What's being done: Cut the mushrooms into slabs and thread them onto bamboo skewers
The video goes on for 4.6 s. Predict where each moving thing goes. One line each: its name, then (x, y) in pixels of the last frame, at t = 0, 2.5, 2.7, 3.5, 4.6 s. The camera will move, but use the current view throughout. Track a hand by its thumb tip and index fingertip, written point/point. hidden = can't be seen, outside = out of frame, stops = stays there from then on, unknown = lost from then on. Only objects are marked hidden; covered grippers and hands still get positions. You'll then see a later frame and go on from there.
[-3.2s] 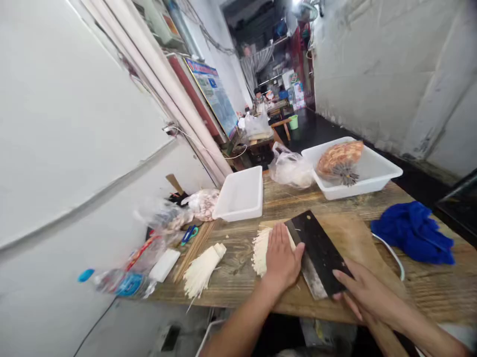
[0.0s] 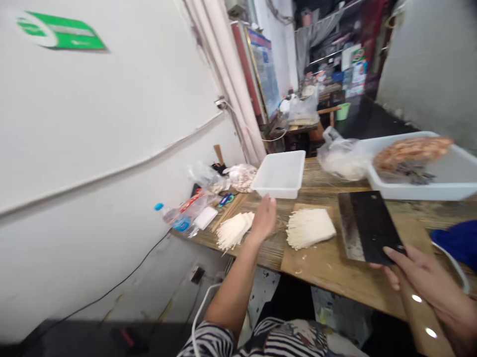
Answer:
black cleaver with wooden handle: (379, 243) hidden (391, 244) (371, 253) (358, 240)
left hand: (272, 199)/(270, 195) (250, 206)/(244, 201) (308, 210)/(300, 196) unknown

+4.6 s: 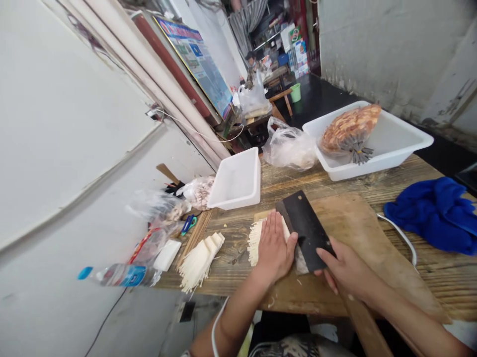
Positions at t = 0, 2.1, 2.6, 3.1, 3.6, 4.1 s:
black cleaver with wooden handle: (315, 246) hidden (291, 257) (322, 267) (295, 249) (258, 225)
enoki mushroom slab: hidden hidden hidden hidden (276, 241) (223, 229)
left hand: (293, 234)/(281, 213) (298, 233)/(281, 212) (282, 227)/(267, 202) (313, 238)/(290, 211) (319, 239)/(293, 210) (264, 218)/(236, 183)

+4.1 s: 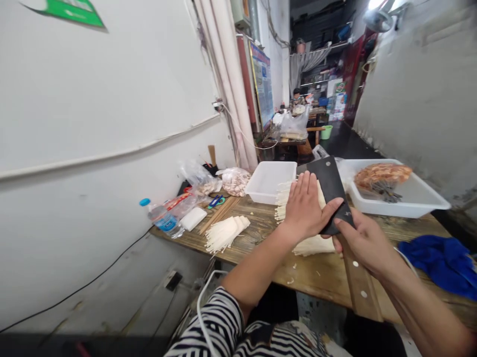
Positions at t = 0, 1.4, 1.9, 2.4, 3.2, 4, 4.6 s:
black cleaver with wooden handle: (335, 203) (380, 257) (378, 269) (375, 269) (372, 273) (352, 254) (362, 216)
enoki mushroom slab: (300, 201) (225, 233) stops
enoki mushroom slab: hidden hidden hidden hidden hidden (321, 236) (339, 207)
left hand: (341, 200)/(313, 176) (292, 217)/(280, 204) (336, 240)/(327, 220) (339, 243)/(329, 223) (338, 243)/(332, 224) (342, 241)/(329, 222) (348, 208)/(331, 187)
right hand: (330, 221)/(334, 223) (385, 263)/(386, 271) (388, 276)/(382, 279) (386, 278)/(379, 279) (379, 277)/(371, 280) (349, 253)/(349, 254) (364, 228)/(367, 229)

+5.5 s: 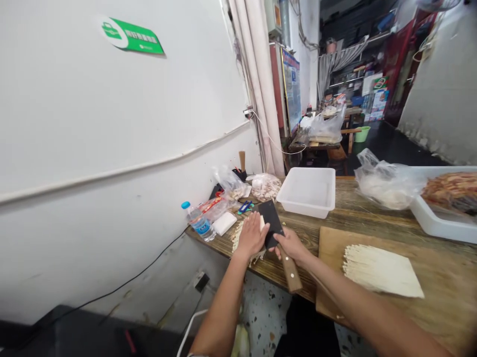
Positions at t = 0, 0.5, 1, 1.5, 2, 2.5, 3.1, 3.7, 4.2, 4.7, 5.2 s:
black cleaver with wooden handle: hidden hidden hidden outside outside (466, 317) (424, 285) (470, 226) (287, 225) (274, 228) outside
enoki mushroom slab: (250, 231) (253, 241) (252, 241) (252, 241) (252, 241) (252, 241) (252, 241) (252, 241) hidden hidden hidden
enoki mushroom slab: hidden hidden hidden hidden hidden hidden (369, 264) (397, 221) (263, 227) (250, 242) (248, 241)
left hand: (268, 225)/(261, 214) (271, 231)/(260, 220) (431, 284)/(397, 248) (421, 287)/(400, 256) (419, 284)/(403, 257) (419, 284)/(399, 255) (425, 282)/(396, 254) (468, 231)/(420, 194) (287, 223)/(276, 209) (266, 229)/(259, 222) (301, 224)/(290, 210)

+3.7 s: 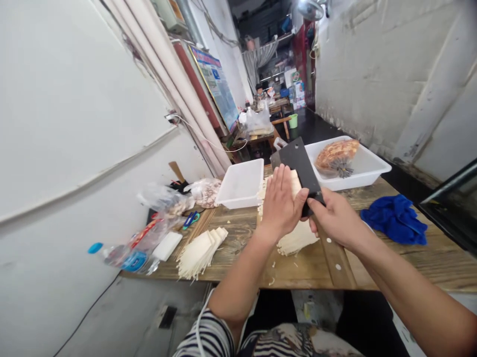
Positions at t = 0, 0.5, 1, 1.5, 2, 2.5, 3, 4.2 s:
black cleaver with wooden handle: (306, 185) (213, 226) (207, 232) (330, 222) (353, 245) (352, 247) (351, 247) (345, 252)
enoki mushroom slab: (279, 194) (198, 235) (194, 254) stops
left hand: (306, 189)/(288, 169) (213, 224)/(206, 214) (206, 235)/(202, 231) (229, 219)/(221, 209) (322, 234)/(308, 216) (319, 233)/(311, 216) stops
right hand: (305, 200)/(308, 203) (208, 228)/(210, 236) (204, 231)/(208, 237) (339, 229)/(343, 244) (362, 250)/(361, 255) (364, 251)/(360, 255) (363, 251)/(358, 257) (348, 252)/(348, 256)

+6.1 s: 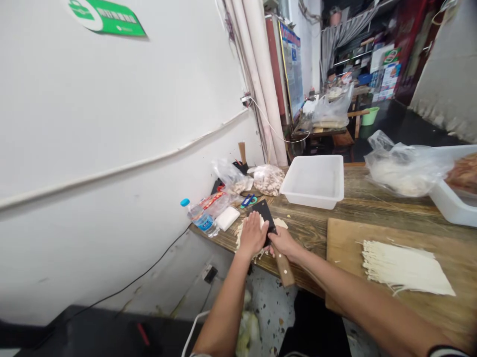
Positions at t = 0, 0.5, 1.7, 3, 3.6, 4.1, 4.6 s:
black cleaver with wooden handle: (268, 226) (368, 229) outside outside outside outside (304, 213)
enoki mushroom slab: hidden hidden hidden hidden (430, 265) (456, 226) (281, 215)
left hand: (266, 223)/(259, 213) (271, 224)/(261, 216) (452, 284)/(422, 250) (455, 281)/(417, 247) outside/(435, 240) outside/(458, 186) (307, 209)/(284, 193)
right hand: (261, 229)/(261, 238) (381, 241)/(383, 251) outside outside outside outside (305, 221)/(305, 230)

